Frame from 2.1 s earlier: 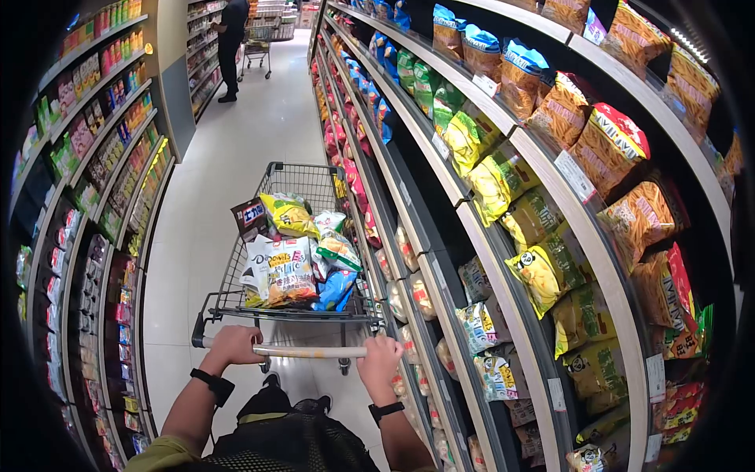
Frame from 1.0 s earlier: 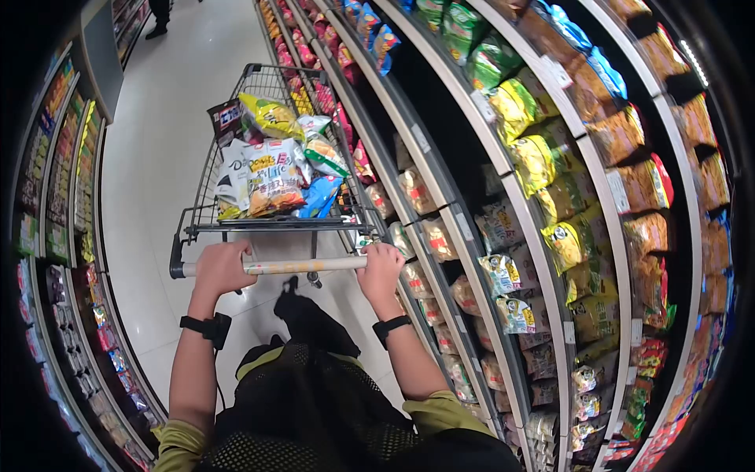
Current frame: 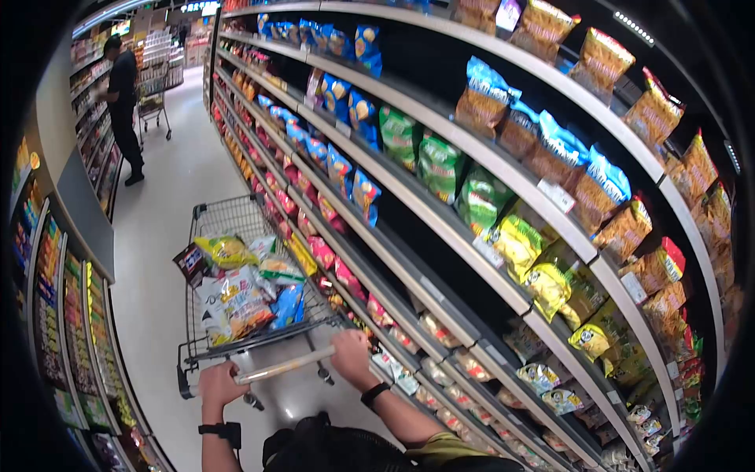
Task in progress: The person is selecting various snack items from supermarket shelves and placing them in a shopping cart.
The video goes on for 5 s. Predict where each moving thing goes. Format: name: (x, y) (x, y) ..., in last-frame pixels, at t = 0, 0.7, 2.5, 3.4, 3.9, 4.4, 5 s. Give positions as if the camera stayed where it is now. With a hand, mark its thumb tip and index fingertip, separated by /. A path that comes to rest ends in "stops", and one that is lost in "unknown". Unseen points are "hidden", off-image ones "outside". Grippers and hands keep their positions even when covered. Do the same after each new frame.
metal shopping cart: (245, 283) (211, 252) hidden (268, 222) stops
left hand: (246, 383)/(234, 371) (199, 331)/(186, 323) unknown
right hand: (337, 349)/(334, 342) (280, 304)/(278, 296) unknown

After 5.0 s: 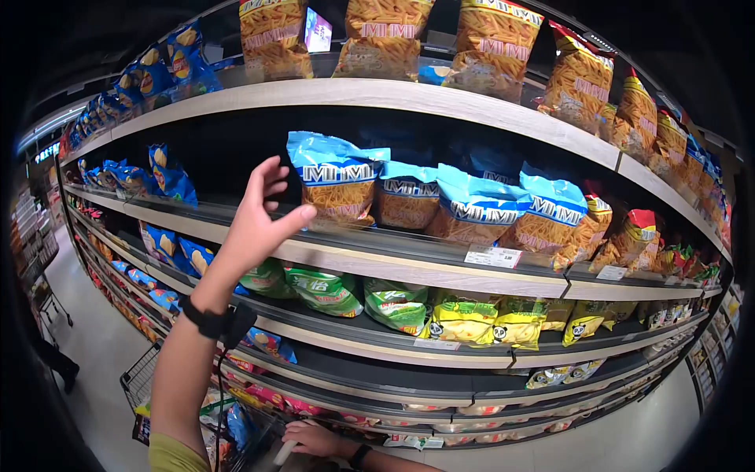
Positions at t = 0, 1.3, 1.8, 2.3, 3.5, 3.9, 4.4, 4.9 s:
blue and orange MIMI snack bag: (337, 179) (258, 278) (279, 387) (288, 398) (293, 401) (291, 400) (291, 395) (275, 408)
left hand: (306, 206)/(281, 159) (227, 273)/(235, 249) (261, 382)/(265, 372) (277, 408)/(283, 393) (280, 403)/(288, 395) (279, 397)/(293, 397) (297, 417)/(291, 394) (263, 400)/(288, 398)
right hand: (295, 448)/(285, 437) (294, 437)/(286, 427) (298, 411)/(297, 386) (297, 421)/(300, 406) (299, 416)/(304, 399) (299, 424)/(306, 400) (293, 424)/(316, 391) (298, 419)/(316, 393)

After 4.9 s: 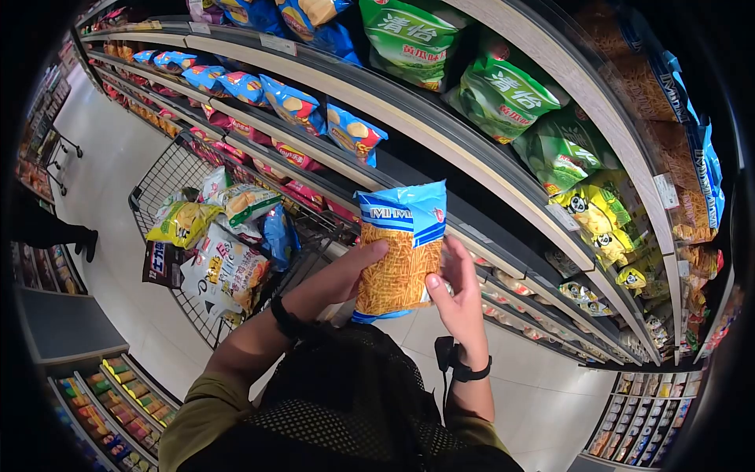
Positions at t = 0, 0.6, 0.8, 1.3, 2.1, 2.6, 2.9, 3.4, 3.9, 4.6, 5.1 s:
blue and orange MIMI snack bag: (399, 250) (423, 234) (411, 236) (409, 265) (396, 259) (188, 170) (185, 178) (190, 190) (202, 204) stops
left hand: (387, 238)/(409, 233) (401, 256)/(386, 224) (413, 267)/(402, 235) (398, 257)/(429, 260) (371, 292)/(368, 254) (191, 183)/(179, 174) (183, 166)/(180, 170) (188, 179)/(185, 182) (208, 206)/(205, 200) (364, 288)/(347, 279) (352, 312)/(332, 303)
right hand: (427, 271)/(452, 235) (417, 268)/(446, 236) (411, 275)/(451, 236) (447, 273)/(450, 248) (401, 279)/(405, 255) (391, 278)/(388, 262) (395, 281)/(392, 269) (392, 287)/(389, 276) (388, 277)/(384, 266) (415, 274)/(412, 260) (386, 290)/(377, 266)

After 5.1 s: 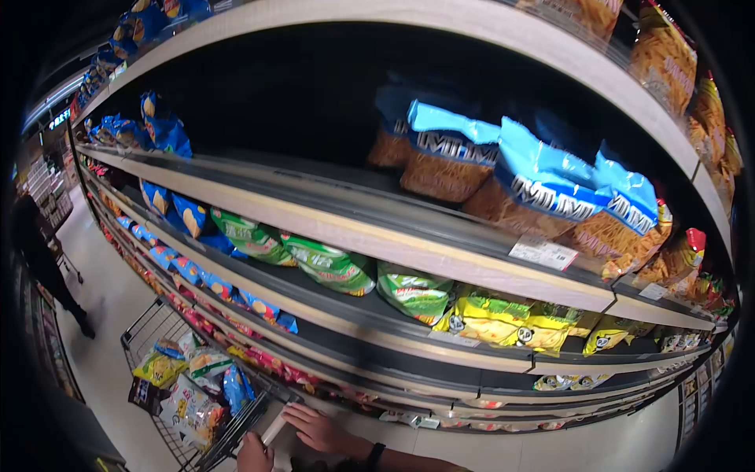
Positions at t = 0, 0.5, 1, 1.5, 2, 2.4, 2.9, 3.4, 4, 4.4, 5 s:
metal shopping cart: (192, 387) (199, 413) (213, 445) (223, 465) outside outside outside outside outside outside outside
left hand: (272, 446)/(258, 439) outside outside outside outside outside outside outside outside outside outside
right hand: (299, 431)/(284, 411) (310, 460)/(297, 447) outside outside outside outside outside outside outside outside outside

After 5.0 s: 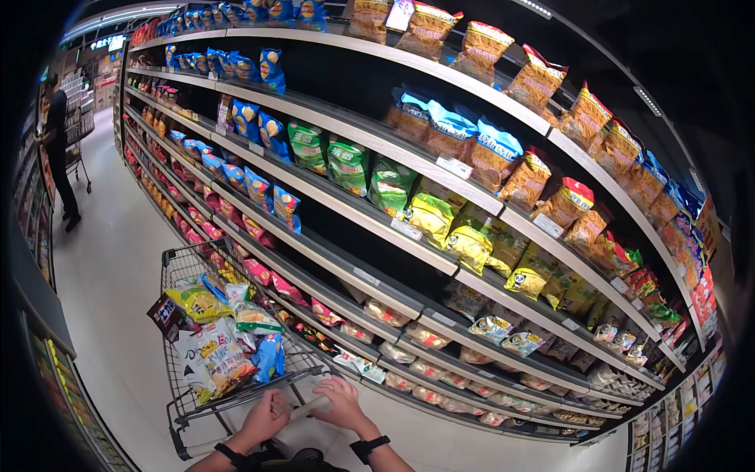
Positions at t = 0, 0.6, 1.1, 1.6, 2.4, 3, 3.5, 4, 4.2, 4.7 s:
metal shopping cart: (226, 336) (197, 310) (180, 291) (189, 264) (193, 237) (180, 224) (157, 209) (146, 199) (148, 195) (156, 185)
left hand: (287, 409)/(282, 397) (253, 383)/(246, 367) (230, 359)/(223, 349) (228, 327)/(220, 320) (216, 294)/(210, 290) (207, 278)/(203, 276) (185, 255)/(181, 254) (161, 240)/(157, 239) (160, 239)/(155, 237) (168, 223)/(161, 225)
right hand: (314, 411)/(315, 390) (278, 384)/(280, 364) (252, 360)/(258, 343) (246, 324)/(251, 309) (234, 281)/(240, 271) (222, 265)/(228, 254) (201, 247)/(207, 240) (178, 236)/(184, 231) (175, 230)/(181, 224) (182, 214)/(187, 208)

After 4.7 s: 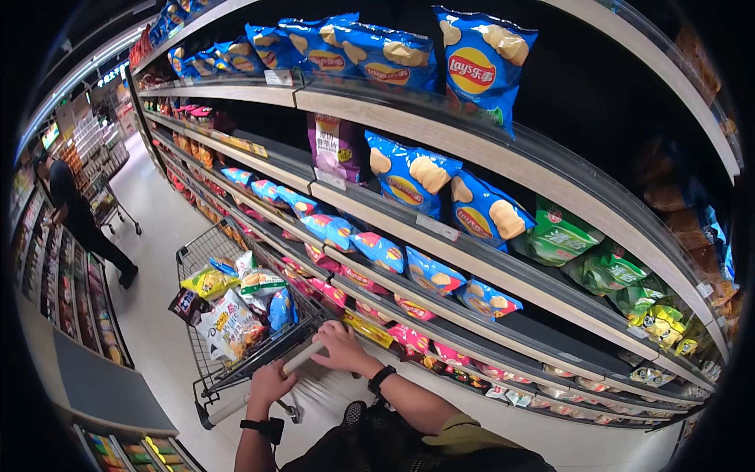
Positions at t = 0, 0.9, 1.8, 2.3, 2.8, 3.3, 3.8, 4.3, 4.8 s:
metal shopping cart: (242, 313) (225, 285) (192, 276) (182, 272) (201, 297) (211, 330) (223, 349) (235, 336) (244, 311)
left hand: (295, 373)/(282, 372) (291, 349)/(281, 346) (243, 337)/(245, 328) (226, 333)/(231, 324) (250, 358)/(242, 353) (260, 385)/(251, 380) (272, 400)/(258, 395) (285, 390)/(275, 387) (307, 369)/(298, 368)
right hand: (315, 354)/(318, 338) (308, 329)/(309, 314) (271, 327)/(273, 310) (260, 322)/(263, 307) (266, 346)/(268, 325) (289, 392)/(285, 367) (362, 455)/(365, 449) (389, 451)/(394, 446) (403, 426)/(407, 421)

